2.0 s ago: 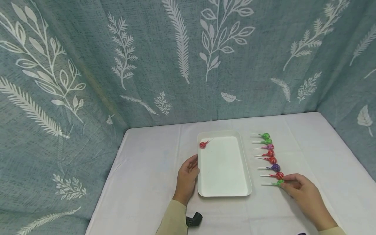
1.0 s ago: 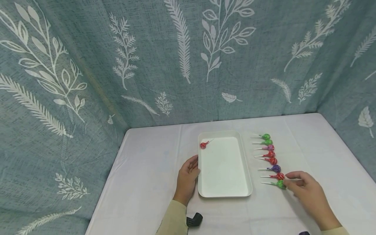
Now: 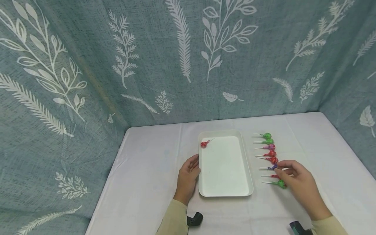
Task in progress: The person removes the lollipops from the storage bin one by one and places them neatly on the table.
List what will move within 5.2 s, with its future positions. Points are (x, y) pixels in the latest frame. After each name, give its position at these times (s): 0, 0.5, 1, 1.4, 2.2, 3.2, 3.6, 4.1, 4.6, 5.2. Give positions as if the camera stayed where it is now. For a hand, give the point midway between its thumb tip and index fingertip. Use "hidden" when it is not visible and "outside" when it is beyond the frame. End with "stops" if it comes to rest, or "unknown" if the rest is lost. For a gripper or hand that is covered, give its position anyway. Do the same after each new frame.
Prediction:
red lollipop: (205, 144) (205, 144) (205, 144) (205, 144) (205, 144) (205, 144) (205, 144) (205, 144) (204, 152) (204, 153)
right hand: (265, 164) (249, 163) (235, 161) (229, 158) (213, 149) (203, 144) (198, 142) (196, 144) (194, 150) (194, 153)

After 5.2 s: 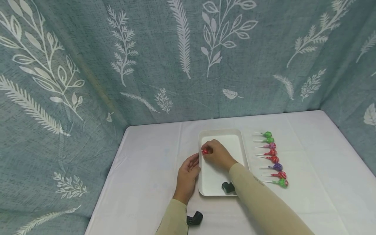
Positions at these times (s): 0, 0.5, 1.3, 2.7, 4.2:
red lollipop: (205, 151) (207, 148) (211, 139) (228, 145) (270, 167)
right hand: (195, 151) (197, 147) (202, 137) (219, 143) (259, 163)

